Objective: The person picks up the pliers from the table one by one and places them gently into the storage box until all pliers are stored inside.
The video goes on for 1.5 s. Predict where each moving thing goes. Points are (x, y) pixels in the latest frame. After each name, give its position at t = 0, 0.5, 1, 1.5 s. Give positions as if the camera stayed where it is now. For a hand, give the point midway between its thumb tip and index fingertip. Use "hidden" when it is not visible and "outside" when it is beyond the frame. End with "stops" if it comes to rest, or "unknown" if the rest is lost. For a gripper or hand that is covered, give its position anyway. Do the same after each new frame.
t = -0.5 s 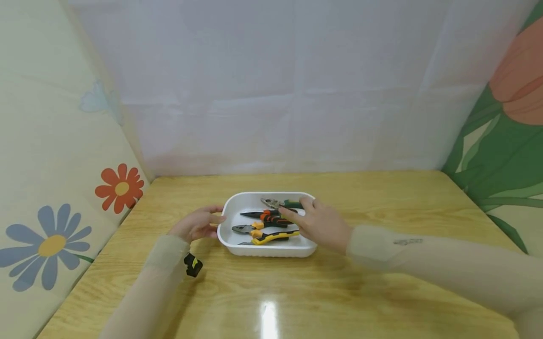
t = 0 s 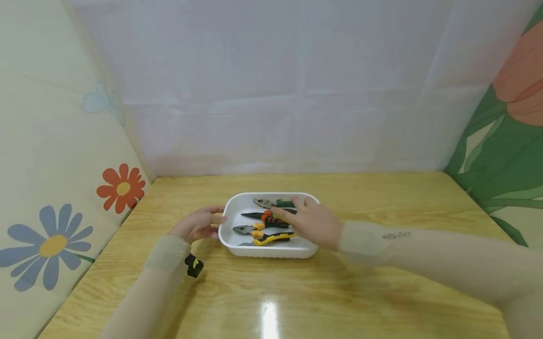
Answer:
green-handled pliers: (274, 203) (266, 213) (262, 220) (261, 220)
right hand: (285, 219) (276, 227) (271, 230) (273, 234)

